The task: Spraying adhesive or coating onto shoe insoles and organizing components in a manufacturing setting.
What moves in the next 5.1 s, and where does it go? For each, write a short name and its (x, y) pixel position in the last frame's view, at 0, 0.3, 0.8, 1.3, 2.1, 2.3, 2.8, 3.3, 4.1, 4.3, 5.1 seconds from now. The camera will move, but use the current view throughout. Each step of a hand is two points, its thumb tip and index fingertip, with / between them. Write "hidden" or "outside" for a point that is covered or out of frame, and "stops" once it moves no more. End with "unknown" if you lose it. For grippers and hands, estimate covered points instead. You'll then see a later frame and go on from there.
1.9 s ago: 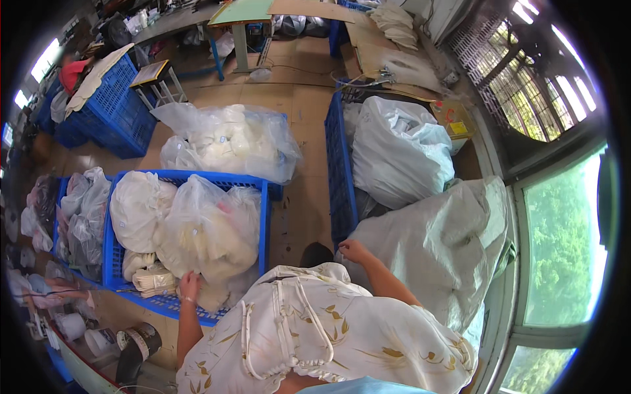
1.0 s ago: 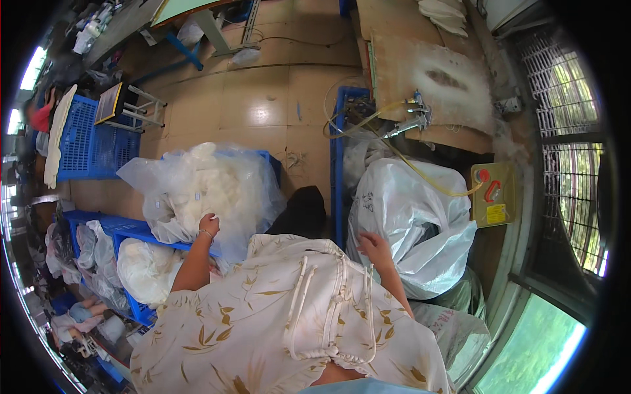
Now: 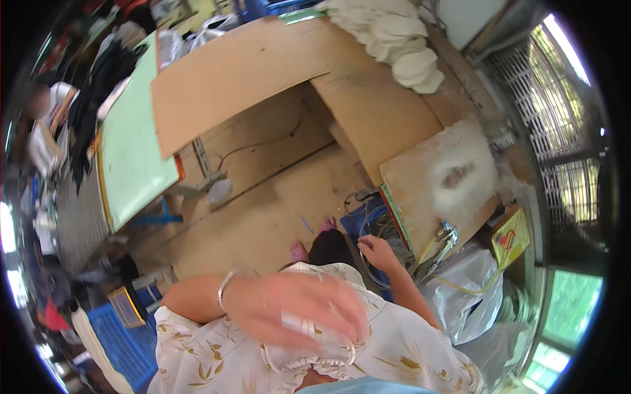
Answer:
metal spray gun with hoses: (447, 239) (447, 239) (447, 239) (448, 235) (433, 214) (434, 217) (443, 212) stops
glue-stained board: (442, 185) (442, 185) (442, 185) (442, 185) (429, 156) (431, 157) (432, 160) stops
white-labeled bottle with black cap: (503, 141) (503, 141) (503, 141) (503, 141) (503, 141) (503, 141) (503, 141) (507, 141) (510, 183) (501, 180) (487, 153)
left hand: (317, 331)/(346, 329) (416, 303)/(429, 317) (390, 40)/(401, 91) (410, 142)/(409, 142) (376, 128)/(372, 132) (381, 131)/(377, 133) (379, 137)/(380, 133) (379, 138)/(380, 133) (391, 132)/(393, 130) (391, 133)/(391, 129) (385, 137)/(387, 134)
right hand: (362, 246)/(361, 241) (368, 204)/(367, 200) (384, 167)/(384, 167) (432, 244)/(438, 248) (420, 232)/(427, 235) (421, 235)/(429, 239) (485, 156)/(495, 162) (498, 142)/(509, 150) (502, 188)/(505, 193) (493, 202)/(506, 195) (484, 166)/(485, 160)

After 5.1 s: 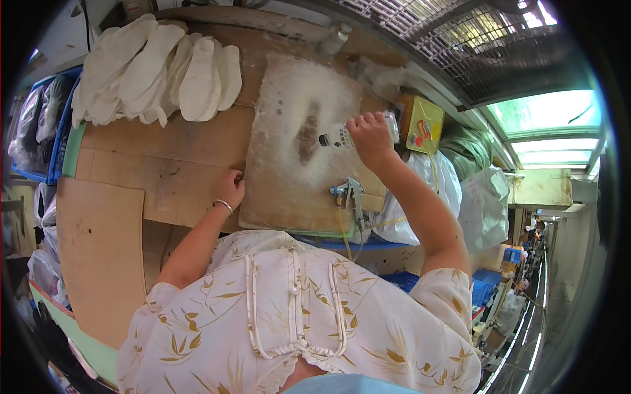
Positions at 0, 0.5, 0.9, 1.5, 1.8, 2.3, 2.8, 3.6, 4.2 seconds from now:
white-labeled bottle with black cap: (357, 133) (380, 104) (356, 128) (361, 133) (379, 109) (366, 122) (358, 52) (350, 51) (350, 51)
left hand: (242, 182)/(240, 176) (241, 183)/(241, 177) (238, 181)/(238, 176) (239, 181)/(239, 176) (239, 180)/(239, 175) (239, 180)/(235, 177) (239, 190)/(236, 187) (297, 146)/(296, 123) (319, 164)/(330, 148)
right hand: (359, 134)/(356, 126) (381, 105)/(379, 102) (360, 129)/(358, 125) (363, 129)/(362, 126) (379, 112)/(377, 109) (356, 127)/(365, 115) (349, 54)/(365, 51) (350, 219)/(353, 207) (301, 240)/(305, 222)

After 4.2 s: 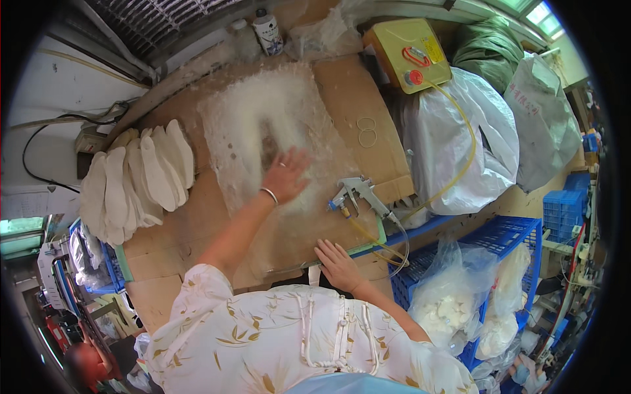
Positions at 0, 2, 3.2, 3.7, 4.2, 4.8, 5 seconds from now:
metal spray gun with hoses: (358, 191) (358, 191) (369, 198) (365, 184) (373, 180) (368, 232) (385, 248)
left hand: (306, 177)/(308, 154) (307, 218)/(314, 196) (276, 200)/(265, 179) (232, 261)/(213, 250) (210, 292)/(208, 290) (173, 201)/(177, 203) (165, 194)/(168, 196)
right hand: (323, 268)/(318, 249) (338, 263)/(336, 244) (374, 229)/(383, 221) (375, 209)/(378, 209) (379, 206)/(382, 202) (369, 262)/(369, 243) (384, 269)/(384, 255)

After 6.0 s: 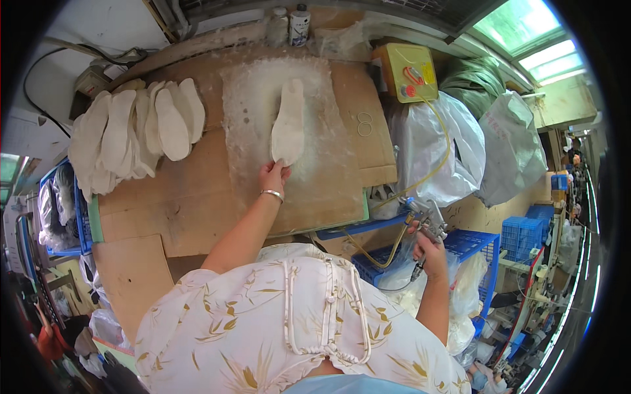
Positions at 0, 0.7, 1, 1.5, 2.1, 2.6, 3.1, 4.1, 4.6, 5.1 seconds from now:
metal spray gun with hoses: (428, 219) (364, 180) (341, 196) (318, 212) (315, 211) (316, 201) (317, 197) (343, 76) stops
white insole: (289, 123) (290, 138) stops
left hand: (280, 159)/(277, 160) (291, 180)/(291, 185) stops
right hand: (418, 237)/(416, 226) (363, 199)/(360, 199) (338, 215)/(339, 211) (319, 227)/(326, 224) (318, 225)/(325, 224) (317, 215)/(324, 213) (317, 210)/(324, 210) (337, 82)/(340, 94) (336, 76)/(340, 90) (337, 76)/(341, 90)

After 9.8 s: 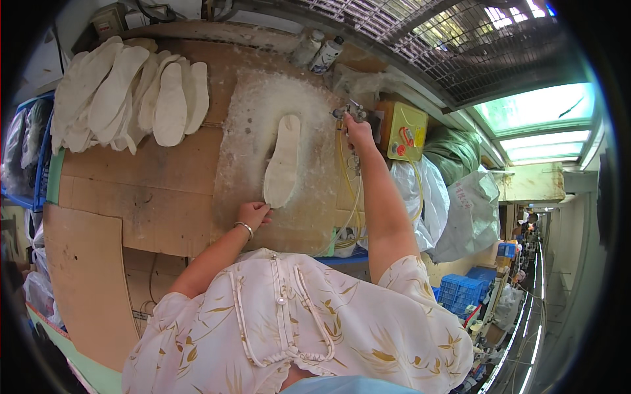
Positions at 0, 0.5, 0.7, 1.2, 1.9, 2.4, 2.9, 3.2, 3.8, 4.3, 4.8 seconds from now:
metal spray gun with hoses: (353, 113) (353, 110) (353, 109) (355, 112) (357, 110) (358, 122) (372, 140) (347, 210) (319, 233) (325, 214) (328, 183)
right hand: (345, 116)/(345, 129) (344, 114)/(345, 127) (345, 113)/(345, 126) (347, 114)/(347, 128) (350, 112)/(349, 129) (352, 124)/(349, 140) (362, 146)/(354, 155) (343, 222)/(339, 222) (317, 246)/(319, 247) (320, 225)/(322, 227) (323, 192)/(324, 199)

